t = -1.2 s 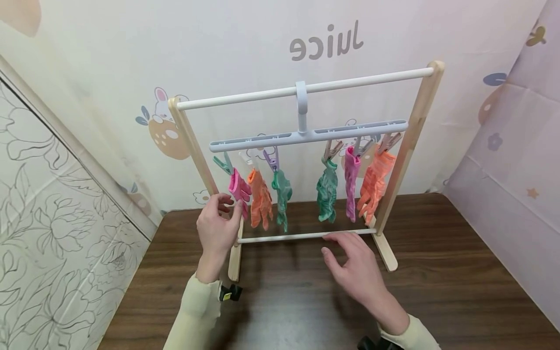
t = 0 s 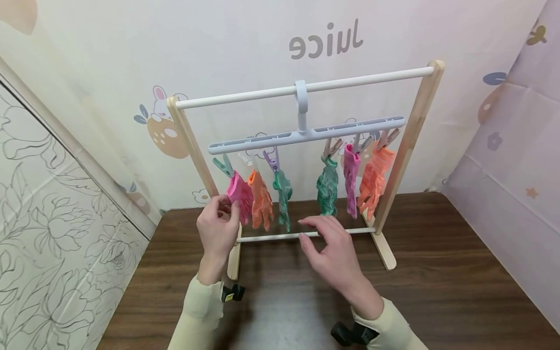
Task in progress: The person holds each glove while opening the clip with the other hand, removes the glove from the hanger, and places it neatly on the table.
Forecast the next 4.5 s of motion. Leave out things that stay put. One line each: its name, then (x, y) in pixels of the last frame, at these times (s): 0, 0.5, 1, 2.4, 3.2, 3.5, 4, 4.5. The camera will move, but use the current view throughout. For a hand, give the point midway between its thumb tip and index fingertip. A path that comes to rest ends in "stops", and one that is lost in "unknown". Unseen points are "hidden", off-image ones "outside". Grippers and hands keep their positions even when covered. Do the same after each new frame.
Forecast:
pink glove: (241, 196) (240, 201) (241, 205) (253, 239) (241, 224) (240, 221) (249, 237) (251, 263)
light blue clip hanger: (303, 135) (303, 135) (303, 135) (303, 135) (309, 134) (311, 134) (315, 134) (318, 134)
left hand: (241, 201) (242, 207) (244, 212) (251, 223) (249, 223) (247, 223) (246, 233) (244, 259)
right hand: (308, 230) (283, 220) (259, 200) (229, 180) (234, 178) (237, 179) (240, 178) (241, 180)

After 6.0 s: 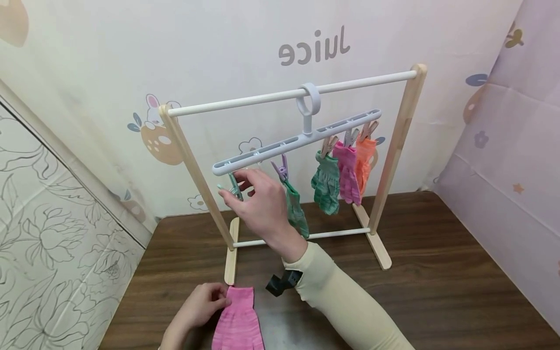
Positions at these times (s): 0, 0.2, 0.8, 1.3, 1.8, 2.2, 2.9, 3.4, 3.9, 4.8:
pink glove: (238, 321) (236, 321) (234, 332) stops
orange glove: hidden hidden hidden (271, 234) (271, 234) (271, 234) (268, 225) (271, 241) (274, 249) (257, 233)
left hand: (237, 303) (237, 303) (236, 289) (241, 274) (248, 251) (267, 229) (275, 213) (275, 218) (279, 224) (264, 218)
right hand: (233, 185) (234, 184) (236, 184) (249, 181) (264, 173) (268, 172) (269, 172) (261, 175) stops

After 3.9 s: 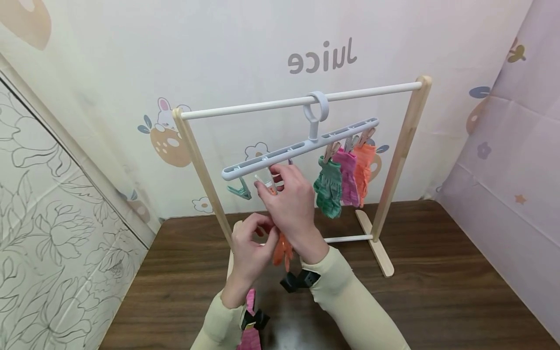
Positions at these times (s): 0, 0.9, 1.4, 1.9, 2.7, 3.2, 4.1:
orange glove: (283, 249) (267, 232) (273, 237) (269, 245) (262, 268) (264, 282) (277, 308)
left hand: (284, 226) (270, 221) (270, 226) (267, 235) (262, 256) (263, 270) (276, 294)

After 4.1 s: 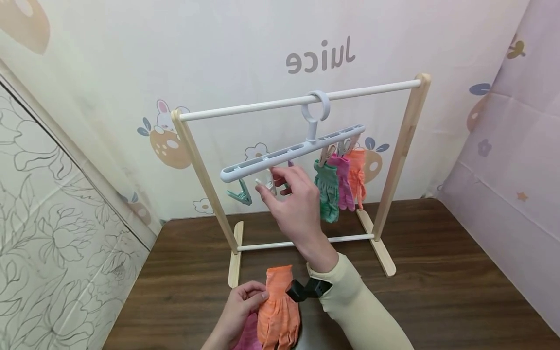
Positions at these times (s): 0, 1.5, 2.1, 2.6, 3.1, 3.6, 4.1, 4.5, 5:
orange glove: (278, 309) (270, 320) (267, 320) (271, 328) stops
left hand: (277, 295) (264, 307) (262, 299) (264, 292) (265, 279) (275, 264) (286, 254) (291, 240) (305, 218)
right hand: (270, 179) (273, 179) (273, 180) (286, 177) (300, 172) stops

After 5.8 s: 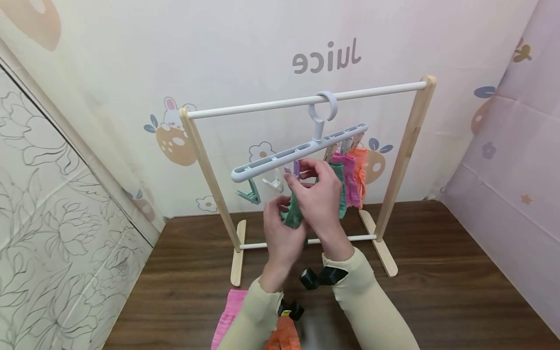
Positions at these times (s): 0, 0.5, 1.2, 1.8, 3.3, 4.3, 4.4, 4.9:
green glove: (293, 213) (289, 212) (293, 215) (293, 225) (297, 294) (297, 316) stops
left hand: (308, 206) (297, 209) (294, 211) (290, 218) (297, 278) (297, 297) stops
right hand: (301, 168) (301, 168) (302, 167) (299, 168) (296, 169) (302, 172) (304, 173) (315, 186)

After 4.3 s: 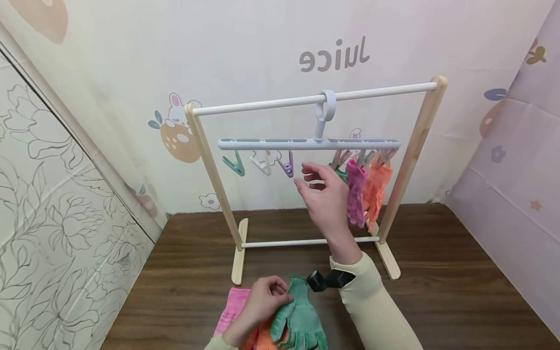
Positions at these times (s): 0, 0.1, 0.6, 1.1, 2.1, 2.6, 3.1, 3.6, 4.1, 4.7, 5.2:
green glove: (341, 175) (341, 175) (341, 175) (341, 175) (341, 175) (341, 175) (341, 175) (341, 175) (341, 175) (341, 207) (337, 223)
left hand: (298, 297) (299, 299) (295, 298) (290, 286) (293, 281) (292, 277) (298, 260) (309, 240) (315, 219) (336, 183) (350, 167)
right hand: (308, 172) (309, 173) (320, 186) (344, 189) (353, 189) (353, 195) (352, 202) (355, 208) (355, 210) (349, 211) (344, 214)

